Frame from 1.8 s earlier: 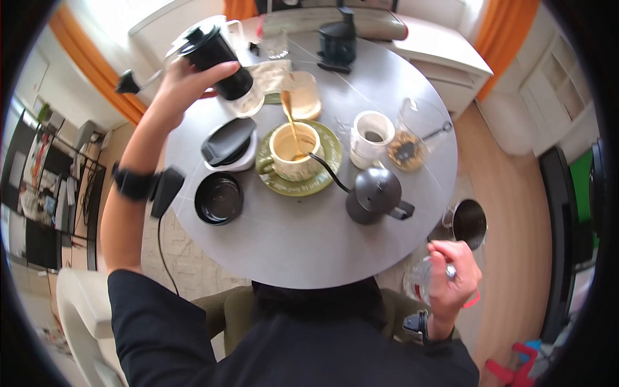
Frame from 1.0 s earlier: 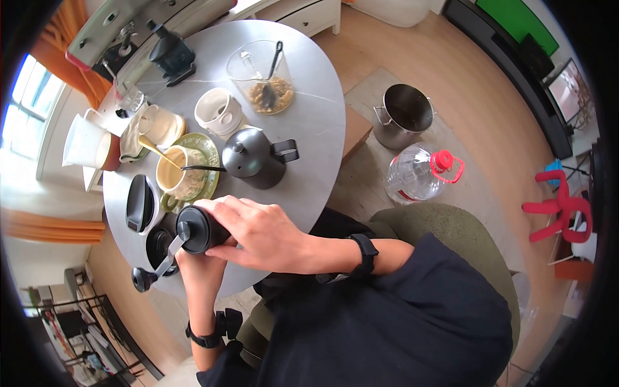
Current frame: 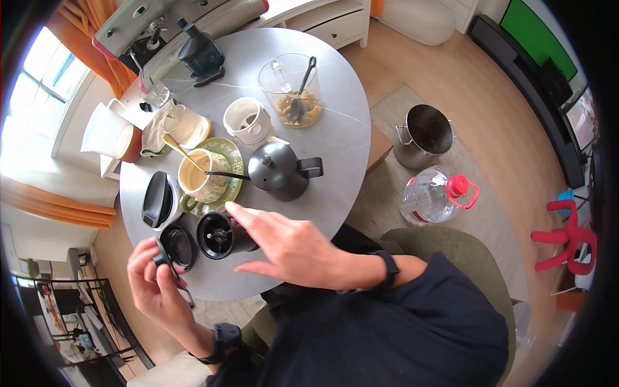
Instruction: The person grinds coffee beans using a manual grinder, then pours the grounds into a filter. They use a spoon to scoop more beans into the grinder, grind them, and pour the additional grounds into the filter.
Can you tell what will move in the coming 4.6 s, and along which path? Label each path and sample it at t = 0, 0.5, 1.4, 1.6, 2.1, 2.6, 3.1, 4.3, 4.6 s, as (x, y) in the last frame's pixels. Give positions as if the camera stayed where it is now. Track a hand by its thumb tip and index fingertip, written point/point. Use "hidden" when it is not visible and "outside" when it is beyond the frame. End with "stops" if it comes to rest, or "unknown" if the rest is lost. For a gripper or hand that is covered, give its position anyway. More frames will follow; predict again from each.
grinder lid with crank handle: (170, 265) (240, 286) (242, 281) (243, 281) (242, 281) (242, 280) (240, 285) stops
long black spoon: (301, 93) (299, 92) (296, 92) (299, 86) (301, 92) (301, 87) (304, 49) (255, 191) (264, 211)
left hand: (155, 262)/(153, 249) (235, 286)/(233, 280) (240, 275)/(234, 271) (240, 273)/(234, 271) (239, 276)/(233, 273) (239, 278)/(234, 273) (237, 285)/(232, 280) (238, 293)/(231, 287) (239, 292)/(231, 286)
right hand: (240, 258)/(236, 213) (301, 57)/(320, 58) (295, 57)/(303, 57) (296, 51)/(304, 48) (298, 56)/(307, 59) (305, 49)/(316, 56) (324, 12)/(332, 24) (247, 153)/(244, 160) (256, 224)/(258, 198)

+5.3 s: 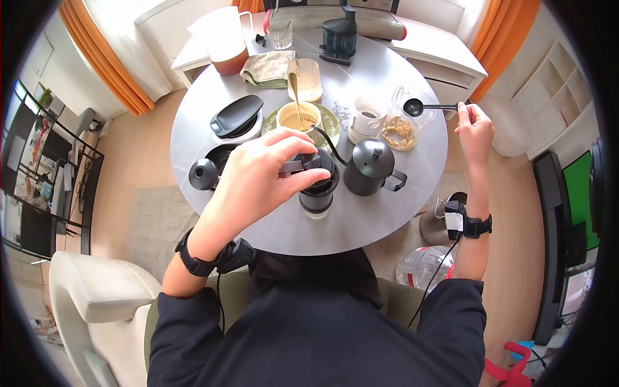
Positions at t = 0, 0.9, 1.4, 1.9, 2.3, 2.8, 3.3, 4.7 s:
black manual coffee grinder body: (316, 192) (316, 192) (316, 192) (317, 190) (308, 186) (292, 180) (295, 181) (296, 186)
grinder lid with crank handle: (298, 165) (289, 173) (303, 170) (331, 159) (331, 172) (289, 186) (290, 171) (298, 179)
long black spoon: (432, 107) (410, 117) stops
left hand: (318, 176)/(308, 156) (298, 235)/(283, 211) (319, 215)/(310, 176) (321, 213)/(315, 169) (314, 206)/(309, 164) (301, 201)/(297, 172) (300, 201)/(297, 178) (299, 199)/(296, 166)
right hand: (460, 103)/(458, 118) (428, 102)/(437, 106) (227, 168)/(211, 162) (349, 111)/(341, 98) (405, 188)/(410, 174) (282, 280)/(277, 271) (210, 149)/(206, 140) (206, 164)/(205, 147)

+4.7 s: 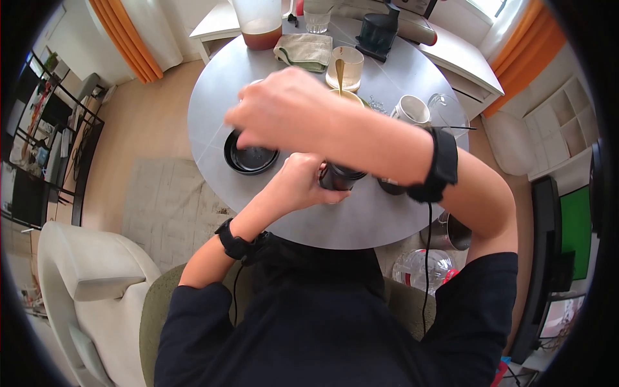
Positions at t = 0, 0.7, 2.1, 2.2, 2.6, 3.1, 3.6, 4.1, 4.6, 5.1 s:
black manual coffee grinder body: (339, 177) (344, 171) (336, 186) (341, 172) (343, 170) (342, 171) (341, 171) (350, 156) (343, 170) (343, 169)
grinder lid with crank handle: (346, 170) (364, 171) (335, 145) (333, 143) (371, 158) (370, 152) (369, 147) (350, 149) (369, 144) (346, 172)
left hand: (339, 191)/(342, 157) (342, 191)/(340, 159) (344, 196)/(344, 170) (346, 194)/(340, 171) (344, 191)/(340, 172) (346, 192)/(335, 168) (345, 193)/(339, 171) (345, 188)/(342, 160) stops
right hand: (251, 141)/(251, 122) (402, 276)/(384, 252) (262, 151)/(256, 134) (278, 102)/(281, 87) (443, 181)/(432, 154) (271, 185)/(267, 163) (430, 131)/(417, 108) (282, 224)/(267, 198) (411, 119)/(409, 94) (326, 272)/(312, 252)

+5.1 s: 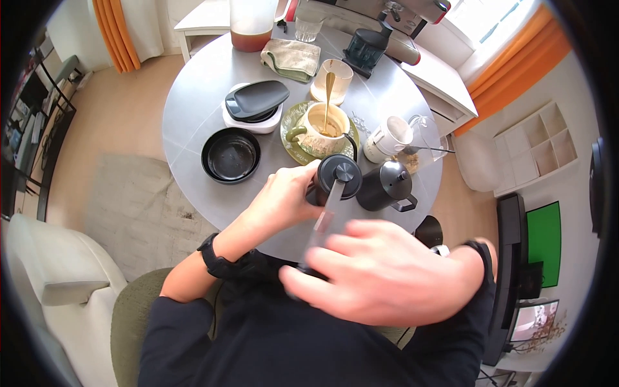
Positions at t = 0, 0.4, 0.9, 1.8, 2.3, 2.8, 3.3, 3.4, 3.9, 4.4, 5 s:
grinder lid with crank handle: (337, 191) (333, 156) (349, 189) (359, 184) (318, 161) (362, 175) (332, 189) (322, 154) (361, 181) (358, 183) (355, 186)
right hand: (323, 294)/(310, 275) (313, 102)/(316, 77) (398, 286)/(393, 263) (426, 246)/(429, 217) (254, 143)/(252, 115) (427, 207)/(432, 176) (235, 174)/(251, 140) (256, 112)/(279, 87) (430, 231)/(431, 199) (237, 165)/(247, 131) (420, 260)/(421, 232)

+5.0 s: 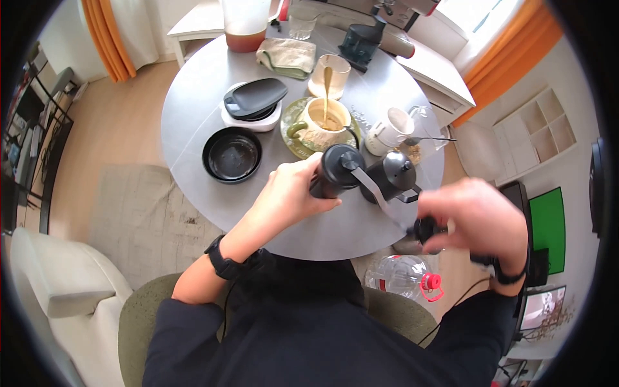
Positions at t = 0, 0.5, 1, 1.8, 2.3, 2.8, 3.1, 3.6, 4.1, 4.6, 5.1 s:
grinder lid with crank handle: (361, 177) (325, 146) (360, 179) (360, 156) (352, 155) (360, 156) (354, 179) (341, 143) (347, 180) (348, 147) (354, 169)
right hand: (431, 248)/(430, 220) (271, 105)/(283, 84) (420, 267)/(418, 237) (416, 151)/(417, 124) (264, 231)/(270, 203) (414, 153)/(417, 125) (372, 292)/(376, 277) (344, 96)/(355, 78) (332, 289)/(337, 268) (374, 112)/(380, 93) (287, 275)/(292, 240)

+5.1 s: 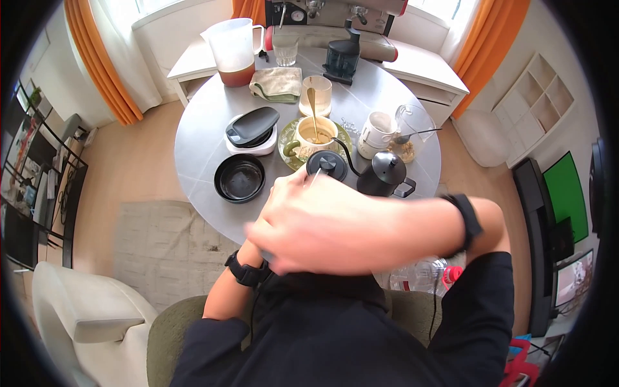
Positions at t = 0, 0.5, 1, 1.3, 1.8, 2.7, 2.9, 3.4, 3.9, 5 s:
black manual coffee grinder body: (323, 174) (321, 184) (321, 187) (322, 211) (321, 185) (321, 184) (322, 182) (317, 200) (322, 183) (323, 181)
grinder lid with crank handle: (324, 168) (334, 150) (343, 182) (231, 201) (339, 154) (328, 153) (344, 167) (344, 169) (345, 172) (333, 175)
right hand: (283, 260)/(283, 230) (345, 115)/(356, 101) (381, 273)/(379, 242) (241, 217)/(237, 194) (380, 132)/(374, 113) (332, 110)/(336, 95) (414, 183)/(414, 156) (245, 180)/(246, 158) (419, 202)/(413, 177) (392, 252)/(389, 233)

